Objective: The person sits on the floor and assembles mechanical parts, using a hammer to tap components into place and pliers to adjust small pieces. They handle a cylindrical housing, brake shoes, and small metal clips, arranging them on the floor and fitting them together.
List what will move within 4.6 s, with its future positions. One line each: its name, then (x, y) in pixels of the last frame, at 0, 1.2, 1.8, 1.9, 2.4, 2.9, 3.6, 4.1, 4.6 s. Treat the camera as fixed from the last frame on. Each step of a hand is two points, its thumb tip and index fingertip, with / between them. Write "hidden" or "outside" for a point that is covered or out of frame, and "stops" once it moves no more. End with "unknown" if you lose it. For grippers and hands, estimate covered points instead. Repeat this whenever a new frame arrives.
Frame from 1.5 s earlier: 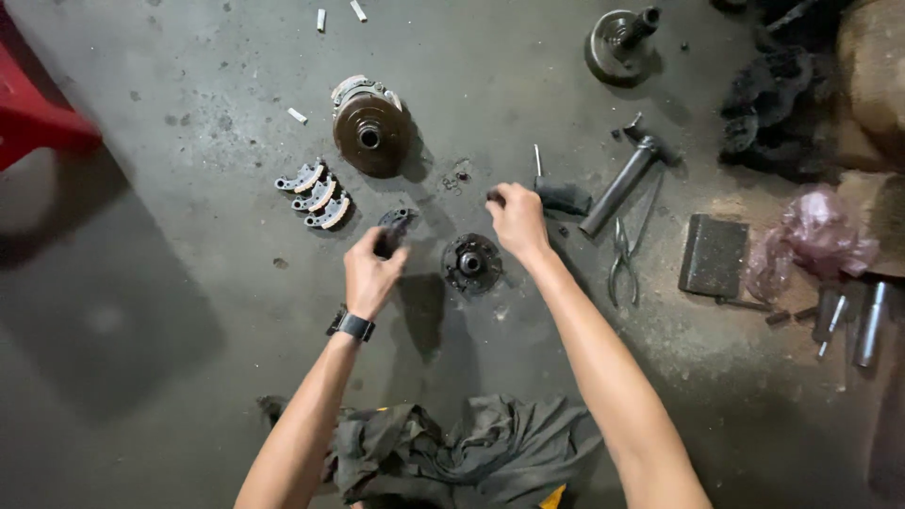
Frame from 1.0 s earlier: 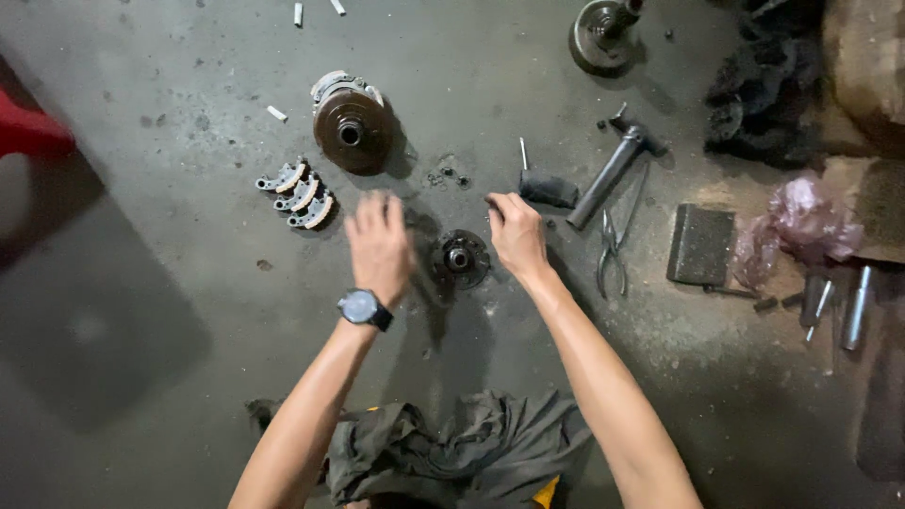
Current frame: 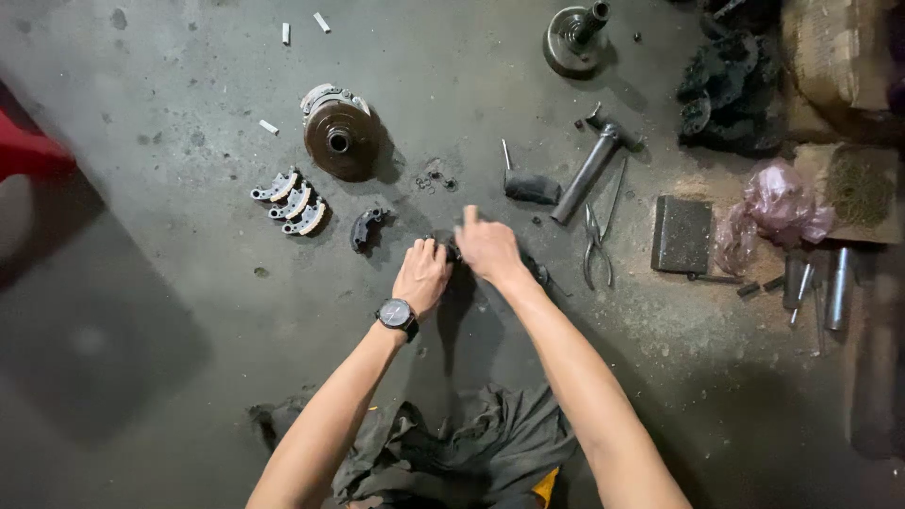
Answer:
dark worn clutch shoe: hidden hidden hidden hidden hidden hidden hidden (424, 244) (364, 227)
left hand: (448, 266)/(441, 255) (446, 260)/(445, 249) (443, 259)/(445, 244) (445, 261)/(444, 245) (449, 261)/(443, 246) (449, 259)/(443, 246) (454, 263)/(445, 239) (442, 246)/(436, 230) (354, 241)/(342, 218)
right hand: (452, 232)/(471, 219) (473, 266)/(466, 262) (489, 245)/(457, 221) (492, 248)/(458, 226) (462, 274)/(484, 250) (471, 263)/(476, 249) (469, 242)/(474, 231) (491, 223)/(486, 219) (464, 185)/(460, 173)

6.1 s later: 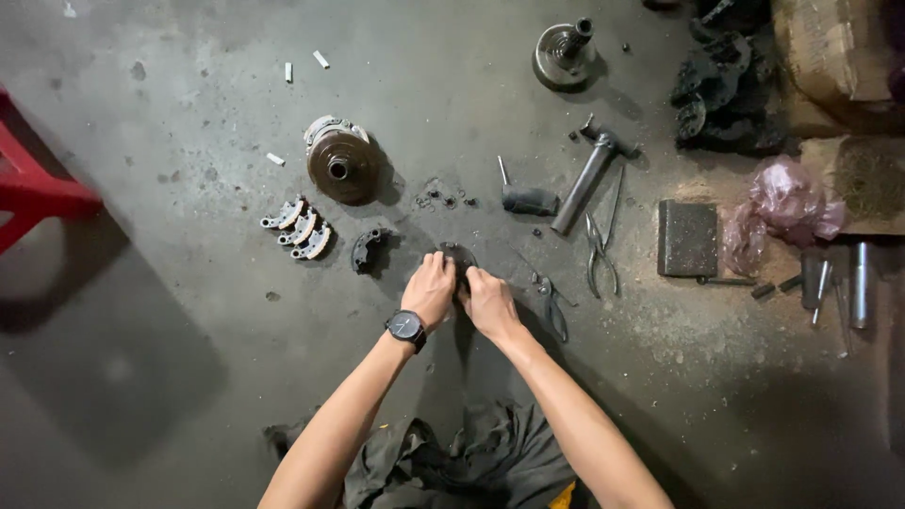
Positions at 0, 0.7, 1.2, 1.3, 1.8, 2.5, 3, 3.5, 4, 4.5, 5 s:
round clutch hub plate: (455, 270) (453, 263) (430, 256) (430, 256) (430, 256) (447, 248) (445, 240) stops
silver clutch shoe: (312, 245) (312, 245) (307, 235) (306, 234) (295, 263) (506, 261) (465, 269) (467, 277) (439, 282) (426, 280) hidden
silver clutch shoe: (300, 230) (300, 230) (300, 230) (300, 230) (300, 230) (300, 230) (300, 230) (300, 230) (300, 230) (298, 220) (437, 262)
left hand: (447, 287)/(448, 266) (445, 280)/(450, 252) (331, 238)/(323, 228) (308, 237)/(295, 228) (311, 270)/(293, 265) (443, 260)/(444, 236) (438, 248)/(442, 234) (437, 246)/(441, 230) (388, 232)/(390, 213) (308, 233)/(288, 228) (433, 278)/(422, 245)
right hand: (463, 284)/(471, 279) (462, 279)/(469, 273) (463, 284)/(473, 267) (457, 284)/(465, 271) (457, 298)/(456, 293) (514, 259)/(508, 244) (461, 282)/(463, 248) (466, 288)/(474, 270) (438, 297)/(442, 268) (442, 288)/(443, 271) (464, 253)/(435, 261)

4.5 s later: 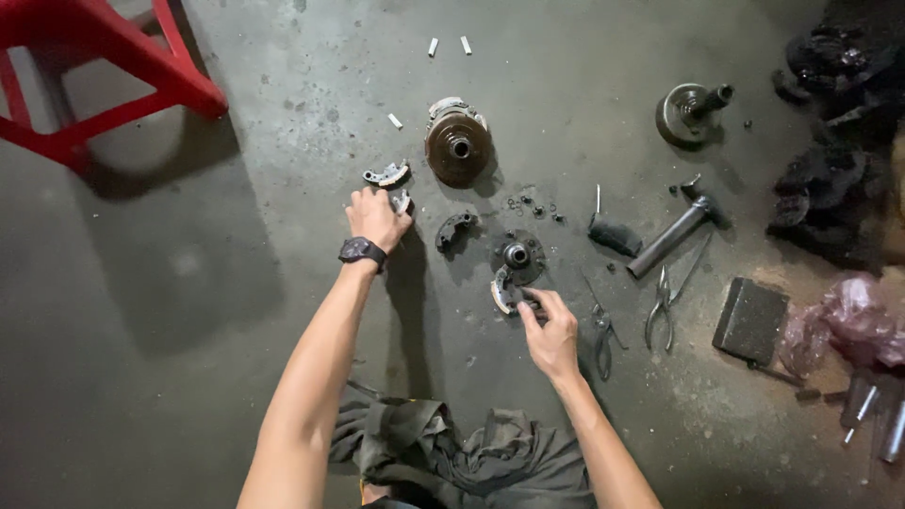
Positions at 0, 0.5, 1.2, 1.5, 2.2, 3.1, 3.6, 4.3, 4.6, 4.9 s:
round clutch hub plate: (518, 256) (518, 256) (523, 280) (524, 278) (520, 283) (525, 291) (527, 301) (532, 297) (530, 288) (533, 288)
silver clutch shoe: (505, 293) hidden hidden hidden (492, 254) (492, 254) (492, 254) (479, 269) hidden hidden
silver clutch shoe: (399, 202) (546, 279) (552, 289) (534, 307) (522, 316) (557, 344) (557, 344) (557, 344) (580, 320) (583, 289)
silver clutch shoe: (387, 175) (387, 175) (387, 175) (387, 175) (393, 178) (582, 302) (551, 307) hidden hidden hidden
left hand: (401, 217)/(385, 206) (535, 292)/(536, 259) (521, 285)/(514, 267) (514, 278)/(517, 266) (394, 190)/(395, 175) (525, 299)/(519, 283) (521, 310)/(519, 295) (525, 308)/(536, 257) (532, 301)/(523, 257) (529, 301)/(524, 255)
right hand: (522, 305)/(526, 290) (559, 279)/(530, 278) (540, 289)/(554, 272) (522, 315)/(538, 292) (517, 332)/(521, 298) (578, 300)/(595, 276) (547, 324)/(554, 295) (563, 313)/(575, 296) (555, 336)/(574, 298) (582, 298)/(586, 287)

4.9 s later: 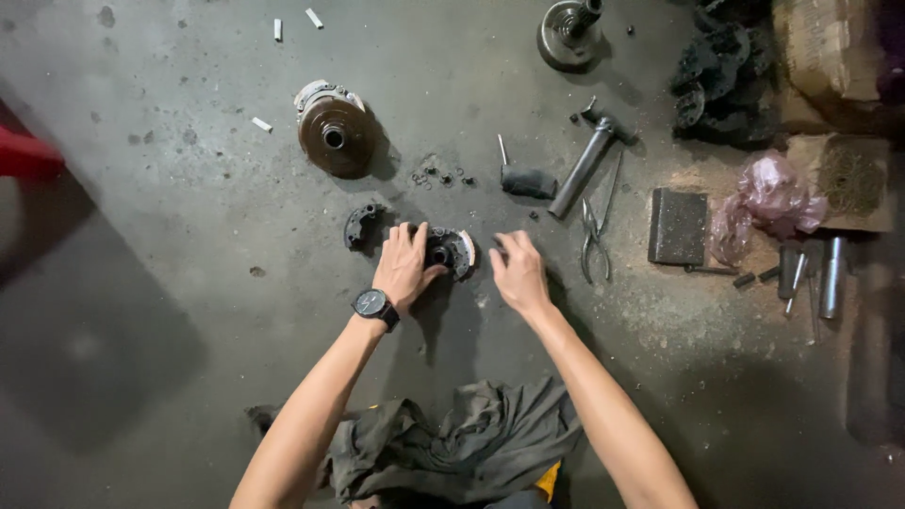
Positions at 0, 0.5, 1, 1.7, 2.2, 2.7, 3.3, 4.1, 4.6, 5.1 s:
round clutch hub plate: (441, 254) (441, 258) (437, 255) (441, 252) (443, 254) (445, 252) (445, 288) (467, 302) (458, 306) (466, 287)
left hand: (442, 269)/(423, 224) (431, 272)/(430, 226) (411, 261)/(427, 216) (435, 294)/(426, 224) (447, 288)/(430, 222) (445, 287)/(463, 224) (461, 335)/(445, 237) (482, 378)/(433, 237) (470, 367)/(459, 249) (477, 359)/(432, 227)
right hand: (493, 250)/(496, 237) (469, 249)/(462, 235) (497, 263)/(503, 248) (484, 242)/(483, 231) (473, 246)/(466, 231) (512, 246)/(509, 231) (498, 253)/(489, 243) (489, 337)/(465, 253) (468, 360)/(471, 238) (476, 334)/(472, 231)

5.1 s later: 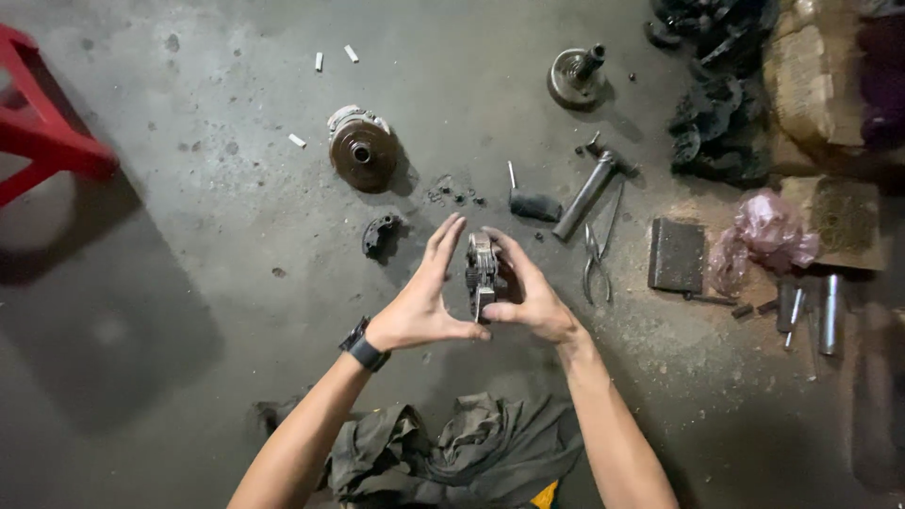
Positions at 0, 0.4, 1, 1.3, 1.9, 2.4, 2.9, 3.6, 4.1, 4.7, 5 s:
round clutch hub plate: (479, 277) (469, 279) (451, 265) stops
left hand: (486, 340)/(456, 216) (477, 328)/(467, 235) (452, 276)/(465, 239) (455, 299)/(425, 229) (457, 299)/(434, 237) stops
right hand: (487, 316)/(487, 231) (472, 319)/(479, 239) (494, 208)/(495, 201) (469, 198)/(473, 191) (457, 242)/(456, 234) (451, 241)/(454, 235) (456, 208)/(458, 191) (460, 214)/(466, 208) (480, 258)/(483, 245) (474, 278)/(479, 270) (476, 250)/(485, 243)

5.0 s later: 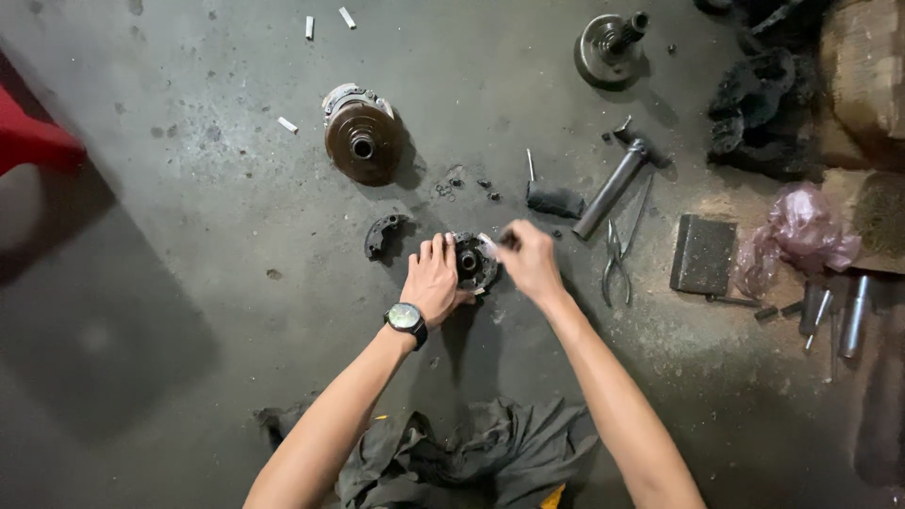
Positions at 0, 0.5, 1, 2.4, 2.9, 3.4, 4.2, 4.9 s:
round clutch hub plate: (468, 262) (471, 261) (477, 251) stops
dark-handled snap ring pliers: (568, 304) (568, 304) (568, 304) (568, 304) (568, 304) (507, 266) (490, 267) (509, 265)
small metal circlip: hidden hidden hidden (456, 203) (465, 227) (458, 231) (475, 248) hidden
left hand: (472, 302)/(447, 235) (474, 301)/(449, 233) (432, 270)/(427, 234) (463, 208)/(454, 207) (460, 229)/(463, 223) (454, 236)/(457, 227) (473, 251)/(469, 245) (468, 249)/(473, 250)
right hand: (492, 249)/(502, 241) (463, 198)/(473, 196) (458, 268)/(458, 258) (544, 257)/(550, 251) (589, 255)/(597, 259) (505, 270)/(487, 281) (487, 264)/(490, 289) (512, 254)/(495, 264)

